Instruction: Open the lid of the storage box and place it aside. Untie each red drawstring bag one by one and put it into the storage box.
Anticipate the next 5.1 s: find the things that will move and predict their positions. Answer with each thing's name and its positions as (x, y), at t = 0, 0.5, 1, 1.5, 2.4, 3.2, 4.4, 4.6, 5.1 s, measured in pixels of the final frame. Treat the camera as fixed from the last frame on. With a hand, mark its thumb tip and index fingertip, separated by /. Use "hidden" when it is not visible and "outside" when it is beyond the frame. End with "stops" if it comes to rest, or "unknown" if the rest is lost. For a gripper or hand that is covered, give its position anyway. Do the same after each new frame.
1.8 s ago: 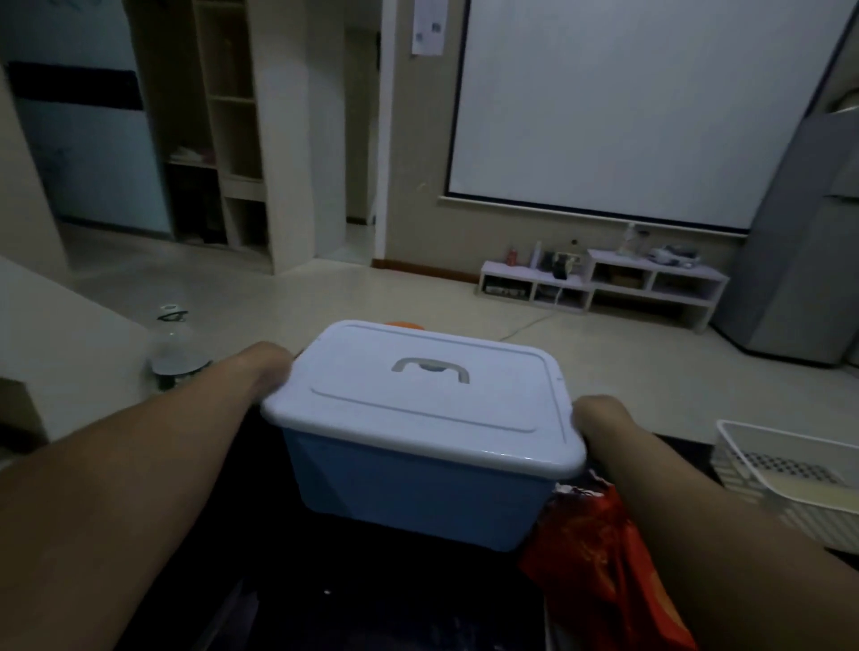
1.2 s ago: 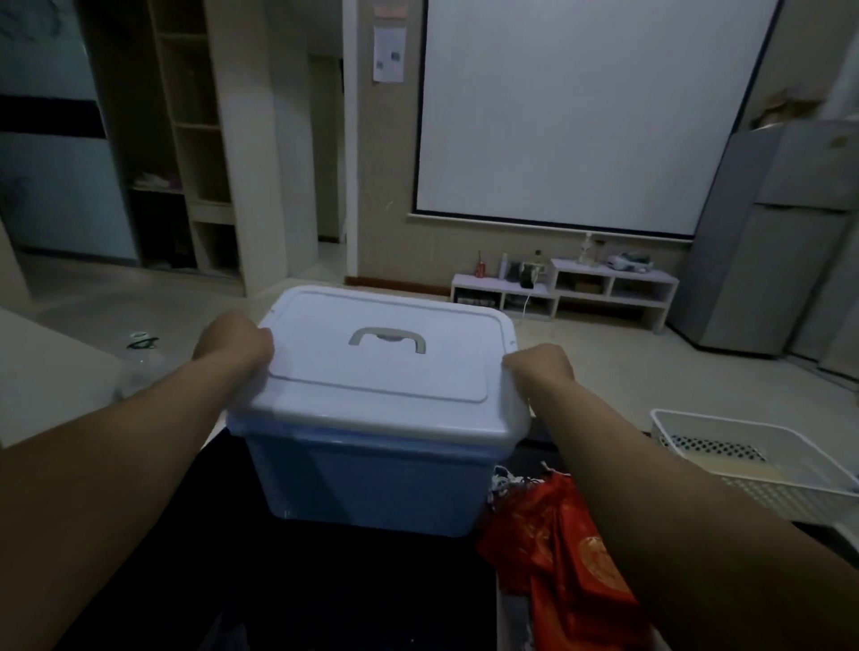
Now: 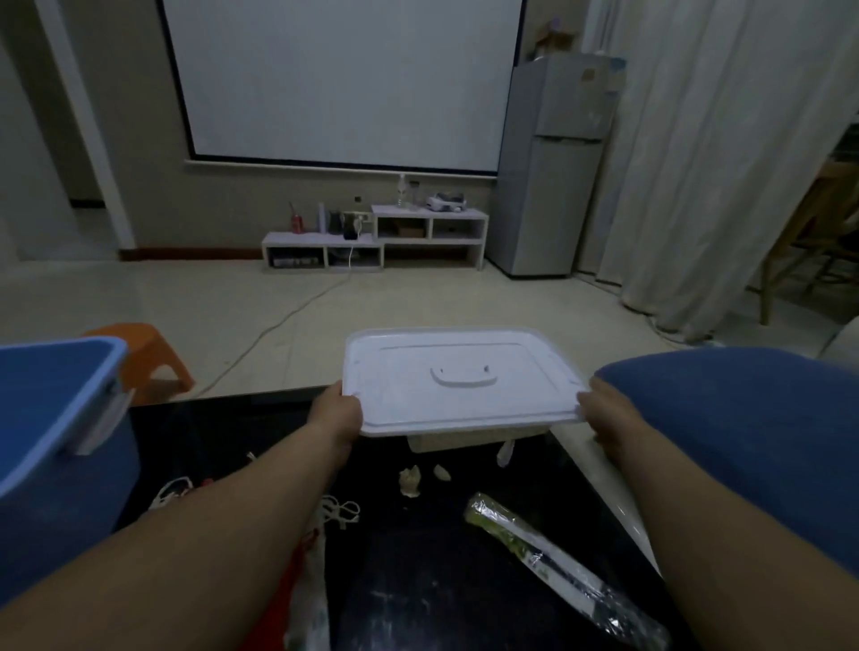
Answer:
red drawstring bag with gold emblem: (234, 586) (234, 586) (234, 586) (235, 585) outside (183, 633) outside outside outside
left hand: (359, 405)/(373, 387) (262, 375)/(248, 368) outside (184, 556)/(171, 556) (68, 610)/(124, 624) (132, 586)/(168, 559) (131, 532)/(155, 573) (146, 539)/(148, 586) (171, 538)/(166, 589)
right hand: (585, 393)/(594, 382) (488, 364)/(494, 362) (253, 577)/(268, 604) (251, 544)/(283, 528) (179, 599)/(201, 568) (211, 536)/(204, 538) (200, 519)/(185, 552) (166, 550)/(161, 574) (183, 562)/(180, 578)

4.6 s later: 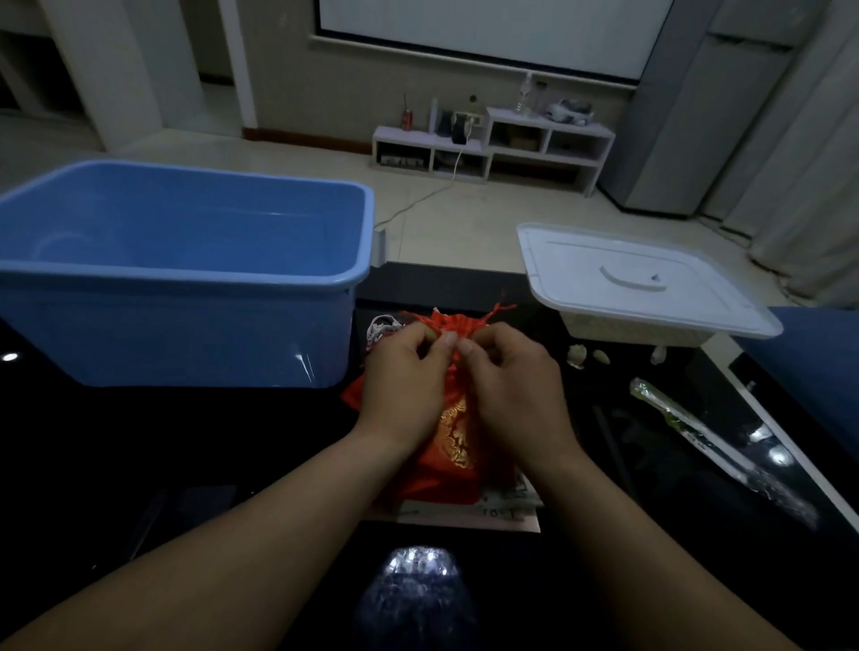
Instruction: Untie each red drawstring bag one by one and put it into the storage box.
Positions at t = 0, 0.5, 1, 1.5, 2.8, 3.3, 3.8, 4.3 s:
red drawstring bag with gold emblem: (456, 423) (470, 442) (454, 429) (448, 445) (447, 434) (483, 438) (477, 441) (499, 444)
left hand: (450, 329)/(453, 361) (464, 334)/(464, 366) (440, 324)/(446, 353) (487, 329)/(486, 341) (472, 376)/(468, 377) (474, 372)/(469, 376) (470, 371)/(468, 371) (472, 380)/(464, 385)
right hand: (464, 340)/(460, 355) (468, 354)/(461, 365) (465, 370)/(466, 359) (477, 382)/(459, 382) (478, 369)/(476, 365) (480, 366)/(482, 359) (473, 370)/(468, 365) (477, 372)/(477, 368)

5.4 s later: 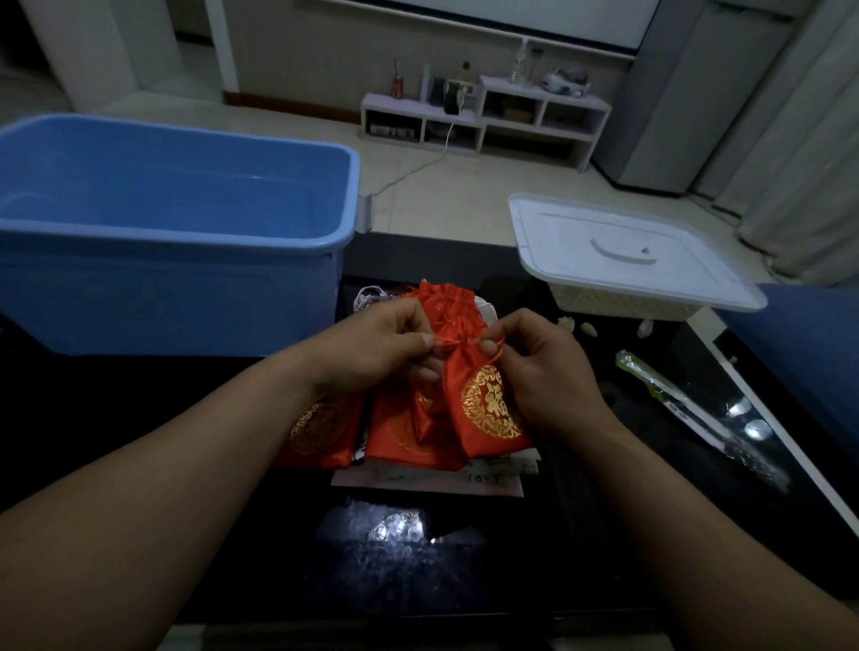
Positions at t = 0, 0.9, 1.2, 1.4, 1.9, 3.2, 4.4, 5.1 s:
red drawstring bag with gold emblem: (487, 400) (288, 154) (228, 215) hidden hidden hidden hidden hidden
red drawstring bag with gold emblem: (319, 427) (319, 427) (319, 427) (319, 427) hidden (454, 372) (464, 386) (460, 403)
left hand: (430, 338)/(431, 340) (144, 95)/(172, 108) (72, 103)/(70, 100) (205, 152)/(214, 160) (352, 400)/(337, 398) (444, 298)/(460, 322) (404, 315)/(416, 319) (476, 293)/(485, 318)
right hand: (487, 344)/(486, 345) (324, 138)/(318, 151) (261, 178)/(263, 186) (302, 133)/(307, 143) (435, 331)/(428, 343) (467, 317)/(453, 318) (541, 333)/(537, 342) (521, 256)/(501, 271)

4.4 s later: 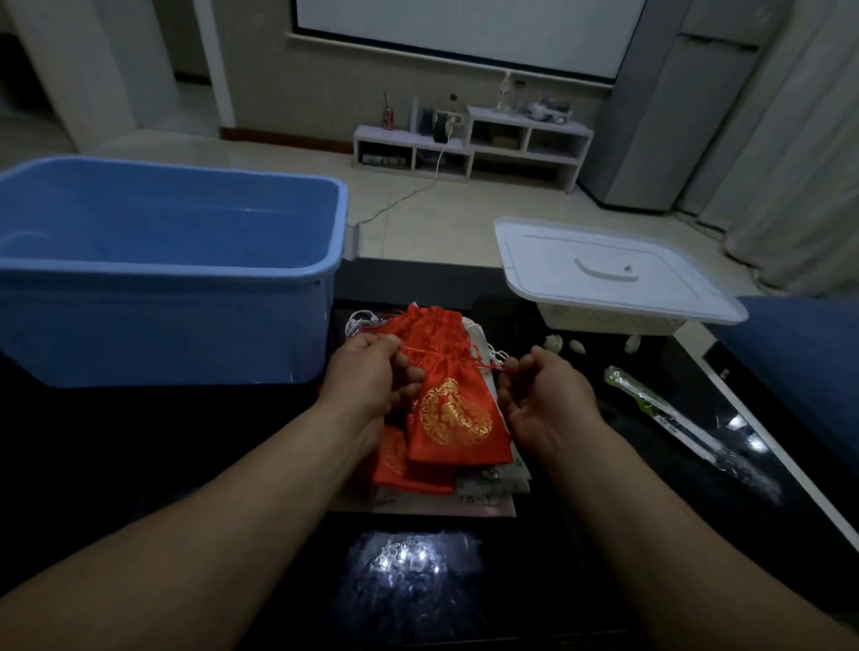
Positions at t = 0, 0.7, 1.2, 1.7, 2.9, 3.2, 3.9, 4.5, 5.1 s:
red drawstring bag with gold emblem: (454, 407) (449, 423) (435, 437) (468, 419) (487, 447) (475, 444) (462, 453) (460, 455) (469, 462)
left hand: (393, 338)/(404, 342) (461, 315)/(471, 339) (451, 320)/(462, 344) (468, 356)/(447, 376) (447, 296)/(425, 292) (462, 364)/(471, 333) (445, 354)/(441, 367) (455, 373)/(445, 378) (459, 380)/(442, 388)
right hand: (527, 351)/(523, 361) (502, 279)/(484, 293) (453, 362)/(449, 349) (482, 343)/(466, 342) (466, 356)/(465, 374) (470, 347)/(467, 362) (463, 357)/(461, 362) (457, 359)/(455, 362) (457, 369)/(457, 370)

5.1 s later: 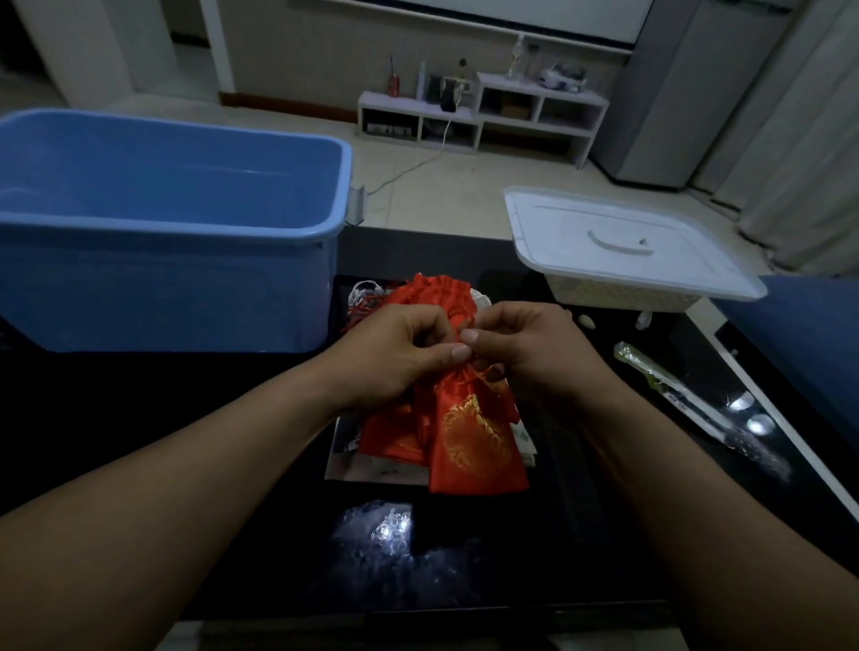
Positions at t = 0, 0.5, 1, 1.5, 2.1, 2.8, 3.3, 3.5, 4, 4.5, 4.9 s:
red drawstring bag with gold emblem: (475, 434) (471, 432) (489, 405) (499, 404) (490, 384) (423, 343) (244, 201) hidden hidden hidden hidden
red drawstring bag with gold emblem: hidden hidden hidden hidden hidden (487, 395) (487, 395) (487, 395) (508, 352) (529, 310) (437, 371)
left hand: (466, 351)/(449, 358) (461, 350)/(455, 351) (458, 348)/(449, 353) (457, 343)/(448, 353) (440, 347)/(433, 358) (408, 284)/(416, 287) (142, 140)/(141, 124) (253, 169)/(265, 171) (439, 362)/(411, 380) (457, 305)/(438, 301) (435, 342)/(443, 342)
right hand: (465, 339)/(465, 340) (465, 337)/(465, 339) (461, 334)/(453, 333) (466, 330)/(465, 334) (490, 323)/(485, 328) (443, 291)/(439, 308) (288, 116)/(310, 148) (378, 176)/(377, 195) (490, 377)/(510, 366) (541, 305)/(534, 325) (462, 309)/(442, 322)

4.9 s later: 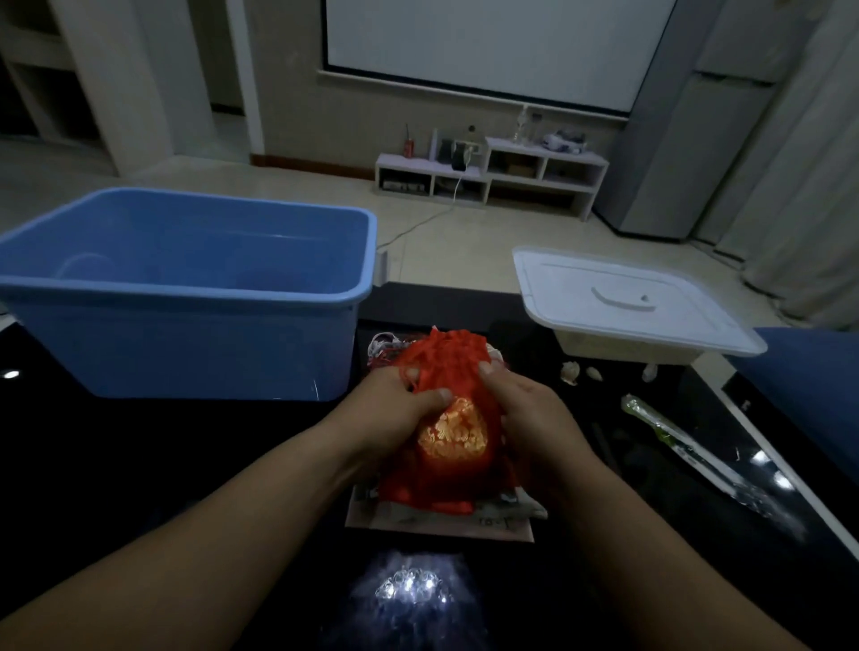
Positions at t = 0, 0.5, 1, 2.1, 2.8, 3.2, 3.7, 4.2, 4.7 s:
red drawstring bag with gold emblem: (454, 424) (462, 434) (464, 439) (470, 458) (473, 440) (476, 434) (479, 441) (486, 439) (497, 454)
left hand: (451, 395)/(458, 395) (445, 363)/(465, 383) (428, 366)/(431, 402) (427, 358)/(437, 384) (413, 370)/(413, 401) (402, 368)/(396, 403) (401, 368)/(400, 402) (393, 334)/(427, 355) (497, 414)/(449, 415)
right hand: (476, 366)/(457, 376) (482, 368)/(470, 373) (516, 381)/(500, 384) (475, 423)/(475, 429) (517, 389)/(513, 410) (534, 383)/(525, 392) (548, 383)/(563, 398) (544, 371)/(543, 380) (533, 366)/(535, 371)

